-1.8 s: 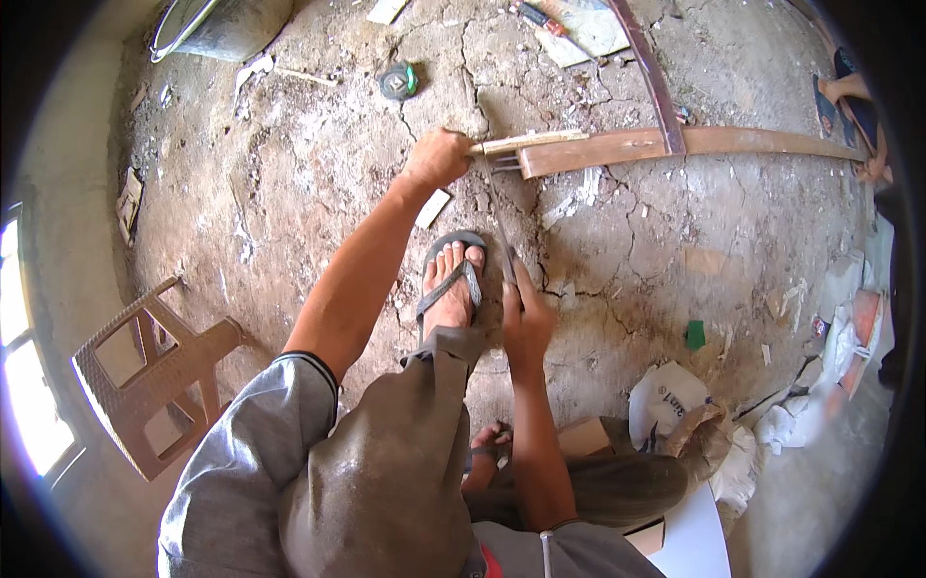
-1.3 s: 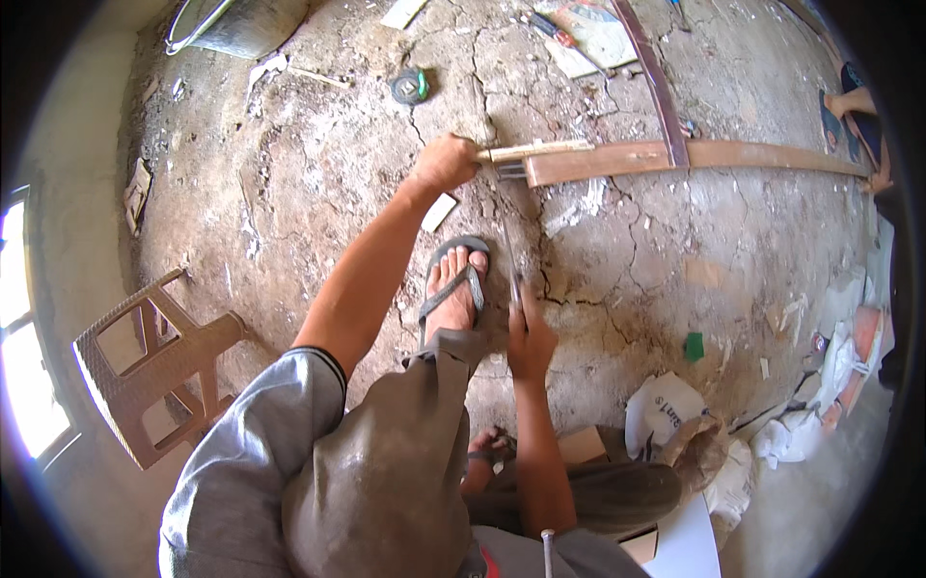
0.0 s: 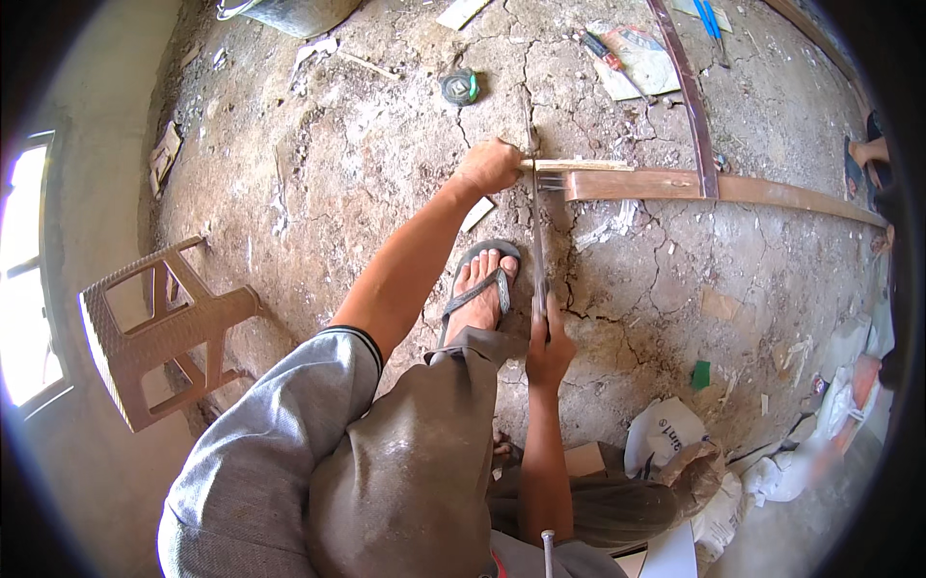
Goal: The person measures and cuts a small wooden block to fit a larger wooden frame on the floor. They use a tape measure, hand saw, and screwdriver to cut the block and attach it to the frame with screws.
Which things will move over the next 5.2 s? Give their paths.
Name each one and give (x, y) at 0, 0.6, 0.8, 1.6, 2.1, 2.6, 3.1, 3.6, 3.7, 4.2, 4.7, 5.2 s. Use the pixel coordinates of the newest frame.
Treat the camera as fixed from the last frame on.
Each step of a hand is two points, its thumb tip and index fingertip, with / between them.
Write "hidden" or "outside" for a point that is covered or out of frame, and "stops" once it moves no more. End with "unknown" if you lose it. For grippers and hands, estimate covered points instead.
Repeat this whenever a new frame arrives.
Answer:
hand saw with brown handle: (537, 231) (541, 241) (542, 239) (541, 259) (547, 248) (545, 266) (547, 271) (545, 289) (552, 284) (653, 342) (660, 364) (671, 367)
square pale wooden block: (525, 165) (522, 163) (522, 163) (522, 164) (520, 160) (520, 151) (510, 158) (511, 177) (507, 177) (440, 176) stops
left hand: (515, 172)/(511, 168) (514, 173)/(509, 166) (516, 172)/(510, 165) (519, 174)/(511, 167) (516, 167)/(507, 163) (517, 170)/(515, 161) (524, 152)/(506, 137) (496, 162)/(501, 166) (479, 167)/(478, 158) (534, 166)/(530, 143) (553, 197)/(533, 151) (580, 211)/(543, 157)
right hand: (543, 312)/(551, 290) (539, 317)/(549, 297) (539, 314)/(549, 293) (538, 329)/(550, 308) (543, 312)/(553, 290) (542, 339)/(551, 320) (543, 348)/(555, 329) (544, 359)/(557, 335) (551, 366)/(566, 342) (622, 432)/(631, 420) (623, 434)/(628, 420) (634, 412)/(648, 408)

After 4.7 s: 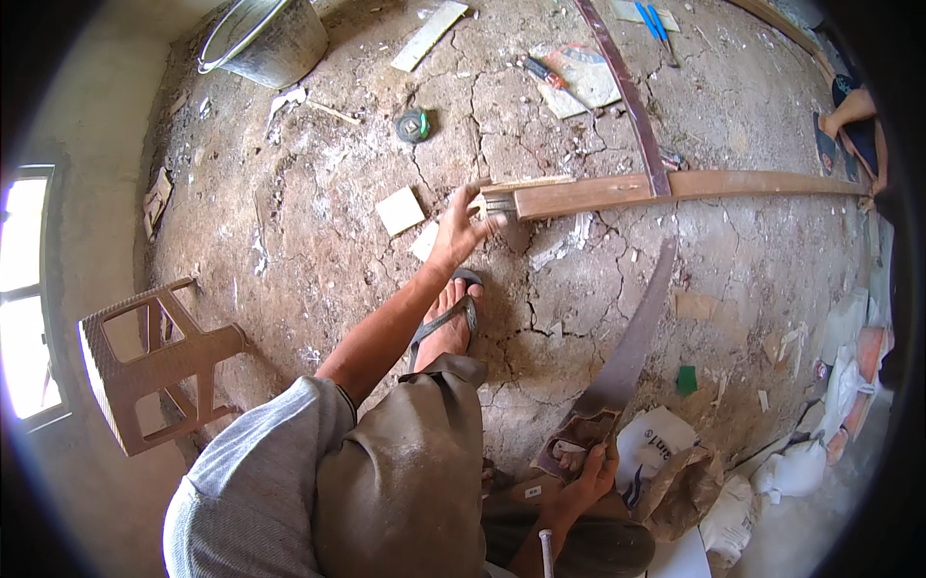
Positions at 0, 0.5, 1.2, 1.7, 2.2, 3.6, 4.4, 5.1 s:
hand saw with brown handle: (619, 368) (647, 376) (634, 339) (692, 258) stops
black and orange screwdriver: (553, 81) (553, 81) (553, 81) (553, 81) (553, 81) (553, 81) (553, 107) (529, 72)
left hand: (505, 219)/(484, 179) (535, 230)/(493, 182) (495, 206)/(492, 194) (519, 236)/(515, 188) (527, 231)/(521, 193) (526, 237)/(516, 199) (511, 230)/(511, 212) (521, 241)/(512, 203)
right hand: (599, 447)/(606, 432) (613, 425)/(630, 420) (581, 378)/(608, 364) (573, 256)/(583, 206) (553, 234)/(541, 189) (598, 105)/(608, 106) (538, 63)/(547, 54) (529, 23)/(516, 46)

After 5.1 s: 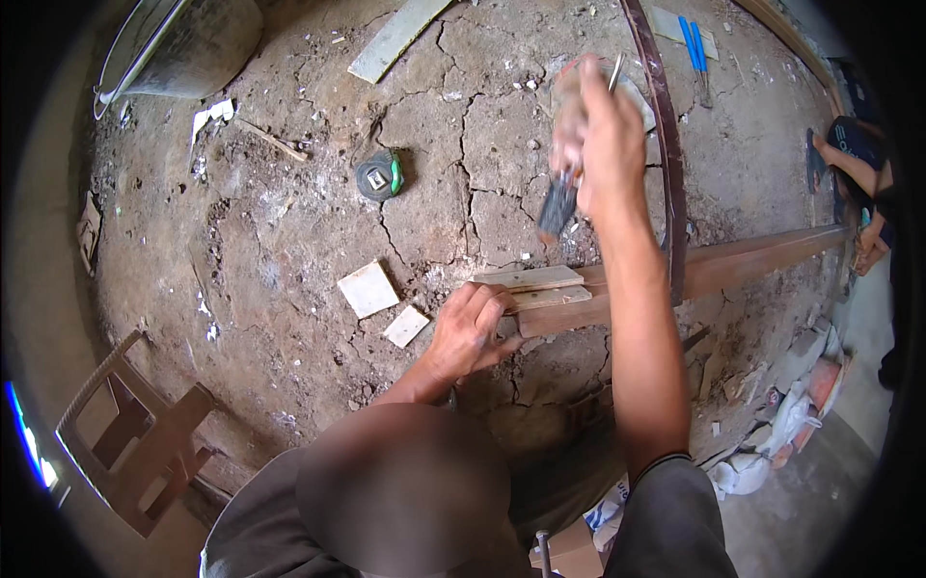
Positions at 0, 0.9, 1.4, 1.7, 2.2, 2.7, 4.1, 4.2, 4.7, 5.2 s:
black and orange screwdriver: (576, 166) (600, 175) (563, 234) (679, 310) (660, 342) (642, 369) (545, 214) stops
right hand: (593, 78)/(561, 107) (600, 101)/(591, 137) (577, 130)/(572, 161) (723, 246)/(700, 281) (513, 437)/(510, 436) (639, 400)/(674, 358) (539, 152)/(527, 145) (540, 150)/(528, 144) stops

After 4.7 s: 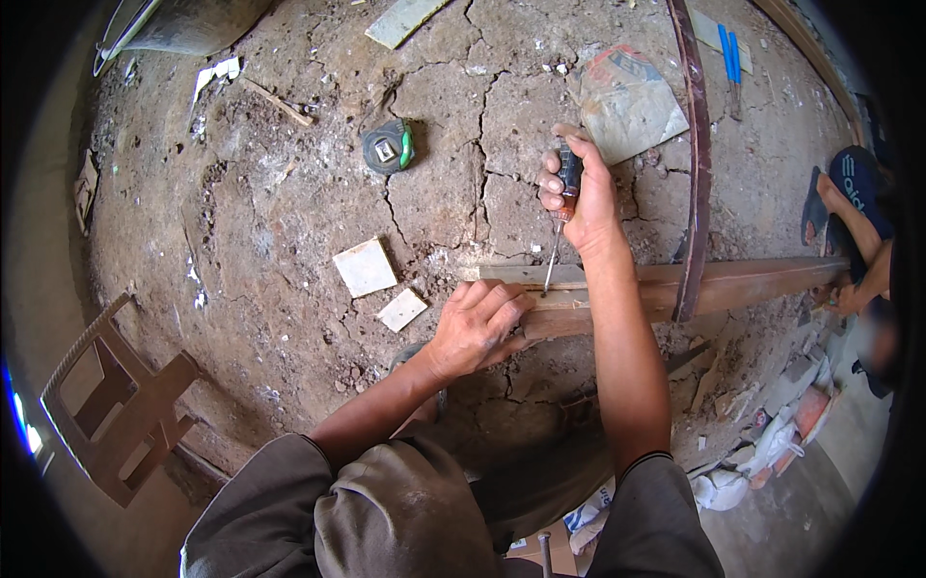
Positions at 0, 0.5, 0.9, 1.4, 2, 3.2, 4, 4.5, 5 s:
black and orange screwdriver: (564, 210) (561, 210) (556, 209) (545, 210) (536, 206) (544, 419) (527, 404) (532, 374) (554, 298)
left hand: (519, 339)/(530, 299) (517, 341)/(530, 298) (517, 340)/(529, 299) (512, 343)/(525, 298) (523, 343)/(528, 299) (490, 283)/(492, 262) (517, 336)/(476, 261) (514, 334)/(489, 270) (516, 333)/(493, 283)
right hand: (575, 138)/(560, 130) (572, 138)/(555, 129) (567, 118)/(552, 136) (535, 121)/(529, 143) (527, 125)/(515, 144) (562, 393)/(558, 396) (543, 377)/(542, 378) (520, 364)/(529, 362) (521, 376)/(526, 378)

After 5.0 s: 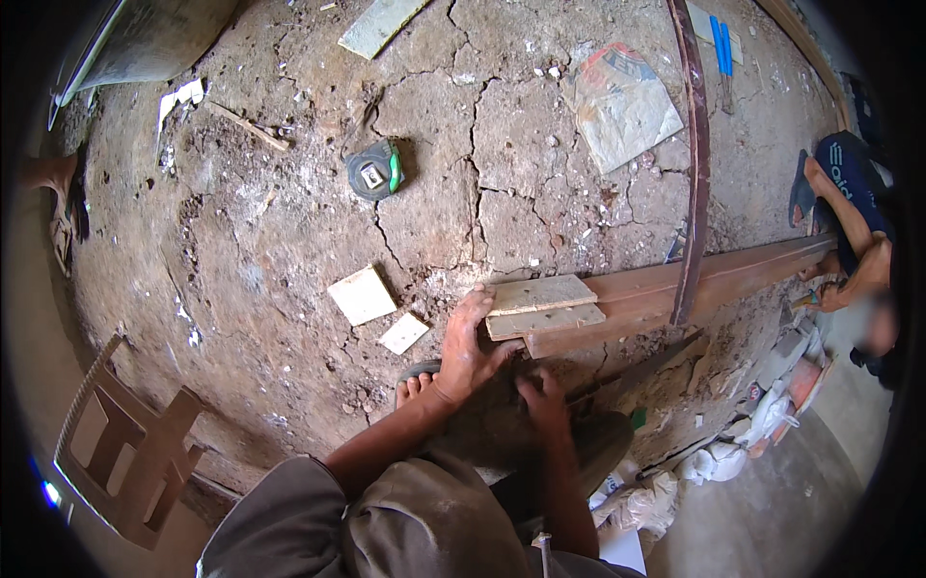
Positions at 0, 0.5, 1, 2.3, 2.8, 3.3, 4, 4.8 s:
black and orange screwdriver: (553, 307) (576, 198) (556, 213) (545, 210) (535, 211) (530, 211) (534, 211) (549, 438)
left hand: (518, 344)/(493, 300) (524, 337)/(498, 299) (521, 336)/(498, 300) (524, 339)/(498, 301) (524, 338)/(496, 302) (526, 339)/(497, 300) (525, 337)/(494, 300) (469, 321)/(474, 282)
right hand: (524, 382)/(529, 382) (590, 120)/(587, 132) (556, 135)/(558, 145) (539, 131)/(532, 148) (532, 130)/(524, 148) (508, 134)/(507, 148) (530, 134)/(527, 146) (583, 400)/(577, 401)

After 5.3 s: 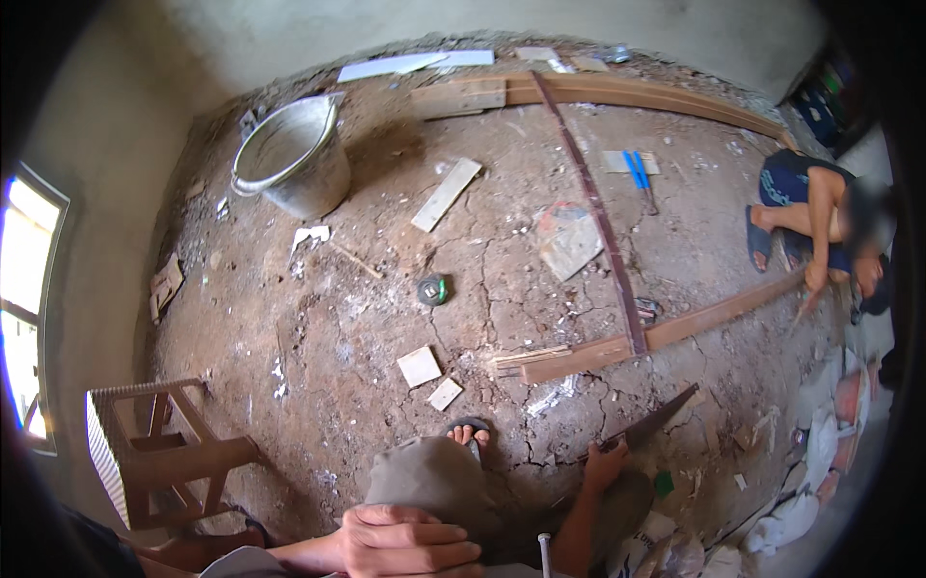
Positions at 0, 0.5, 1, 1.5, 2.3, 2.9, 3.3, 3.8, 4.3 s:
hand saw with brown handle: (645, 425) (642, 440) (644, 431) (671, 424) (639, 164) (624, 140) (651, 169) (658, 186) (610, 99)
black and orange screwdriver: (608, 447) (621, 445) (637, 443) (657, 439) (675, 247) (611, 174) (642, 193) hidden hidden
black and green tape measure: (433, 290) (433, 290) (433, 290) (431, 295) (355, 287) outside (654, 44) (616, 39) (628, 52)
left hand: outside (408, 362)/(386, 348) (446, 313)/(423, 282) (438, 327)/(419, 285) (345, 303)/(346, 300) outside (647, 81)/(649, 109) (636, 57)/(629, 62) (631, 56)/(635, 71)
right hand: (590, 444)/(619, 440) (604, 454)/(633, 449) (601, 463)/(621, 463) (655, 415)/(677, 433) (654, 191)/(654, 178) (618, 149)/(628, 147) (635, 192)/(643, 187) (632, 181)/(641, 182) (638, 65)/(642, 62)

